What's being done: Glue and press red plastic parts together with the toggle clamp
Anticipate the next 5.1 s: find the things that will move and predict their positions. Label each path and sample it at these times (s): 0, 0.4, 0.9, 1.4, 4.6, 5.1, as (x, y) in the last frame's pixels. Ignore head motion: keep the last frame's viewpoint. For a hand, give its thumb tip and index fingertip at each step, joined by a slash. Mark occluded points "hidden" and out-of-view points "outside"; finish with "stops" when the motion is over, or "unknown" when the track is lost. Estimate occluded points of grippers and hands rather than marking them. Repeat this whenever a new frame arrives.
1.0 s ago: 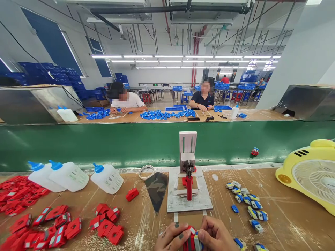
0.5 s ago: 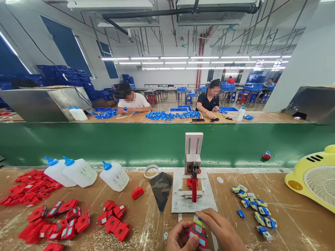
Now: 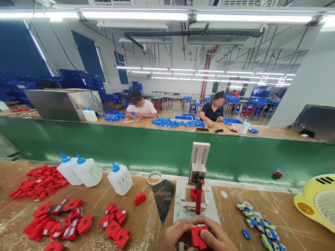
red plastic toy assembly with blue and yellow end: (199, 236) (184, 215) (191, 195) (196, 194) stops
red toggle clamp handle: (198, 201) (198, 201) (208, 192) (208, 209) (200, 200) (200, 200)
left hand: (195, 247)/(197, 225) (184, 221)/(187, 210) (186, 200)/(191, 196) (194, 200)/(198, 194) outside unknown
right hand: (201, 233)/(190, 227) (202, 206)/(200, 206) (206, 185)/(213, 204) (198, 208)/(204, 216) (214, 243)/outside (214, 246)/outside

